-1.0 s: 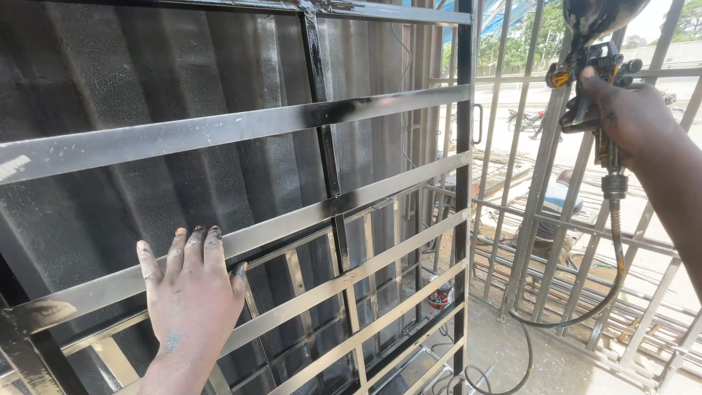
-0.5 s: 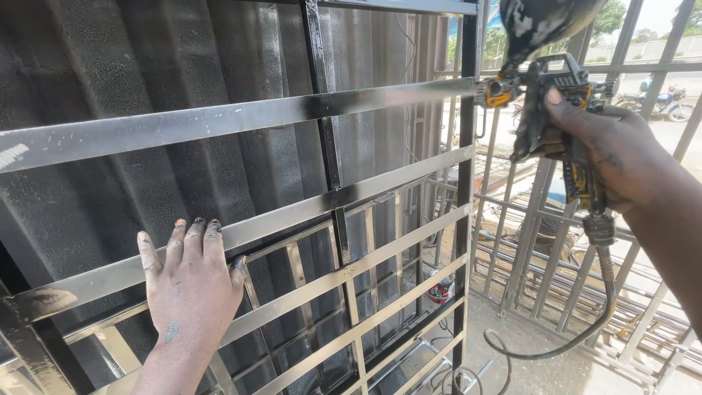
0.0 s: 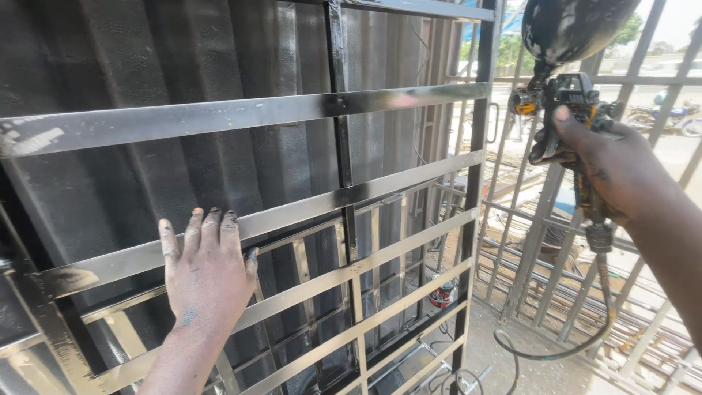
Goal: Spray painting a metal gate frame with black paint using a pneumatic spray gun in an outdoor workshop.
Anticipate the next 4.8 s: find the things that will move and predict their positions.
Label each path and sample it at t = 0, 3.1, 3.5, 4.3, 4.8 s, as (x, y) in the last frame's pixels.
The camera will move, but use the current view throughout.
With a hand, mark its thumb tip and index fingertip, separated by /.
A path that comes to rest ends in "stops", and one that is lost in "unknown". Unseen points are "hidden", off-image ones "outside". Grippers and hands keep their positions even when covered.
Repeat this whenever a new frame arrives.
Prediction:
black and yellow spray gun with paint cup and air hose: (566, 88) hidden (591, 103) (590, 157) (581, 170)
left hand: (252, 254)/(227, 214) (258, 248)/(229, 209) (263, 252)/(233, 210) (246, 350)/(220, 314) (248, 354)/(222, 313)

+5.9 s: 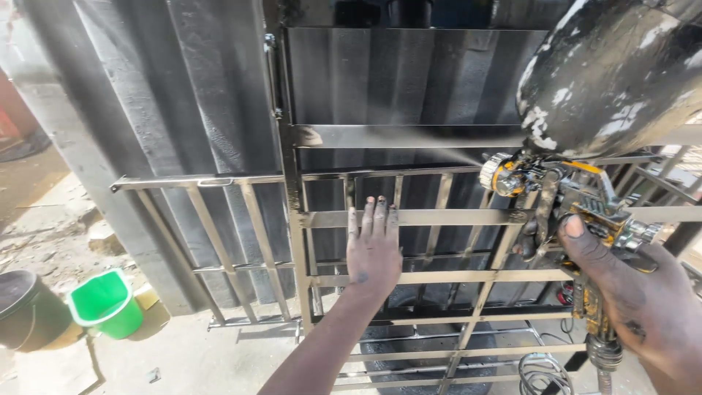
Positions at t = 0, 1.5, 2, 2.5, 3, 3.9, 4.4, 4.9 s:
black and yellow spray gun with paint cup and air hose: (568, 181) outside outside outside outside outside (614, 301) (478, 305)
left hand: (399, 245)/(393, 206) (397, 254)/(389, 209) (393, 255)/(387, 209) (395, 254)/(388, 208) (407, 282)/(398, 239) (391, 313)/(379, 275) (394, 316)/(385, 280) (392, 313)/(385, 282)
right hand: (575, 231)/(581, 266) outside outside outside outside outside (603, 340)/(593, 325) (470, 345)/(458, 335)

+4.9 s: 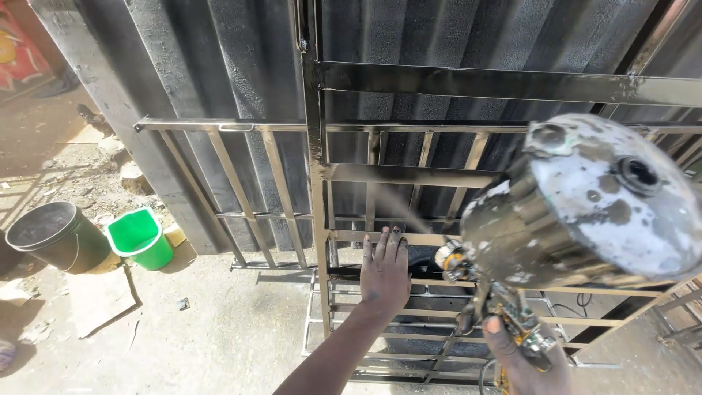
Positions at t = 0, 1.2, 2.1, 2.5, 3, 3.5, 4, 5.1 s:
black and yellow spray gun with paint cup and air hose: (505, 274) outside outside outside outside (518, 327) (452, 334) outside
left hand: (409, 272)/(404, 241) (406, 279)/(402, 245) (407, 316)/(397, 275) (419, 301)/(404, 265) (582, 394)/(564, 372) outside outside outside
right hand: (491, 314)/(478, 301) outside outside outside (671, 384)/outside (495, 355)/(492, 352) (435, 365)/(444, 373) outside

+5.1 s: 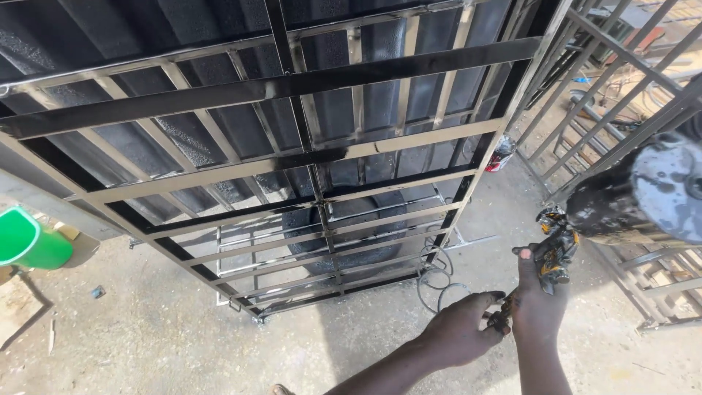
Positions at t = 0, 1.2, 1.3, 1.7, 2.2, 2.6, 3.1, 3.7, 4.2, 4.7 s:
black and yellow spray gun with paint cup and air hose: (570, 228) (482, 263) (465, 271) (491, 264) (388, 271) (292, 285) (256, 298) (440, 271) (523, 270) (480, 297)
left hand: (503, 328)/(500, 301) (475, 342)/(462, 324) (470, 349)/(458, 333) (465, 335)/(458, 315) (378, 346)/(374, 324) (289, 363)/(289, 339) (258, 379)/(266, 360) (423, 343)/(426, 334) (499, 327)/(503, 318) (470, 343)/(469, 331)
right hand: (524, 250)/(527, 253) (465, 292)/(460, 301) (454, 298)/(449, 306) (470, 285)/(469, 288) (385, 297)/(387, 302) (290, 308)/(296, 315) (248, 326)/(250, 337) (430, 296)/(434, 306) (501, 292)/(503, 292) (469, 318)/(469, 320)

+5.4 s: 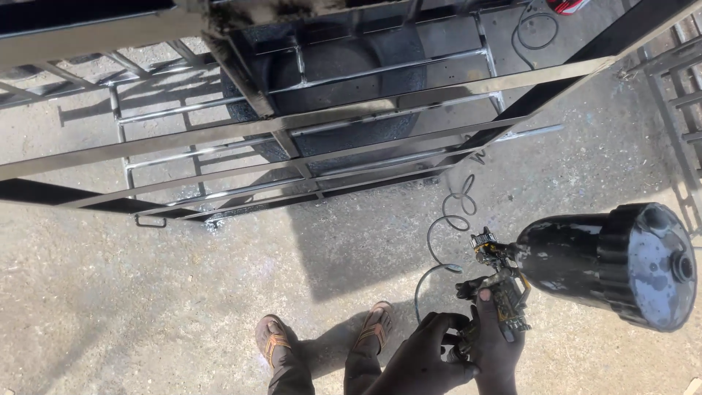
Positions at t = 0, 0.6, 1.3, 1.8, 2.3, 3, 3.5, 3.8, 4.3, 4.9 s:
black and yellow spray gun with paint cup and air hose: (516, 263) (304, 279) (239, 286) (535, 250) (570, 244) (538, 243) (377, 250) (289, 258) (244, 267) (415, 241)
left hand: (472, 369)/(471, 328) outside/(277, 356) outside/(226, 364) (500, 354)/(493, 315) (567, 327)/(549, 304) (510, 328)/(503, 302) (369, 342)/(366, 312) (295, 349)/(291, 322) (260, 354)/(249, 329) (387, 333)/(390, 303)
right hand: (484, 294)/(491, 287) (302, 311)/(305, 302) (238, 318)/(237, 316) (504, 278)/(504, 270) (549, 268)/(539, 271) (512, 270)/(513, 266) (369, 277)/(367, 279) (287, 285)/(287, 290) (243, 294)/(241, 300) (400, 268)/(400, 267)

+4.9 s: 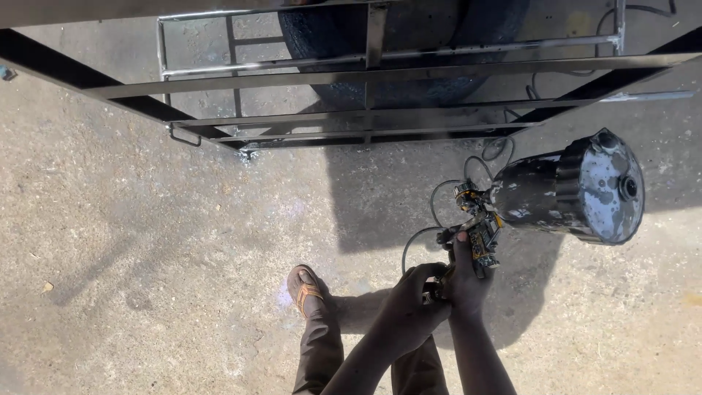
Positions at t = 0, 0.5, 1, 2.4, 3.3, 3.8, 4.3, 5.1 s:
black and yellow spray gun with paint cup and air hose: (490, 206) (611, 222) (587, 228) (307, 202) (488, 210) (528, 221) (677, 347) (568, 221)
left hand: (442, 307)/(447, 273) (563, 292)/(555, 271) (556, 297)/(542, 277) (307, 271)/(303, 260) (453, 273)/(443, 258) (516, 284)/(504, 270) (549, 307)/(527, 293) (562, 271)/(526, 273)
right hand: (461, 236)/(460, 234) (569, 239)/(565, 238) (550, 242)/(549, 246) (298, 225)/(301, 226) (458, 225)/(461, 233) (508, 242)/(502, 244) (641, 351)/(648, 351) (539, 237)/(539, 241)

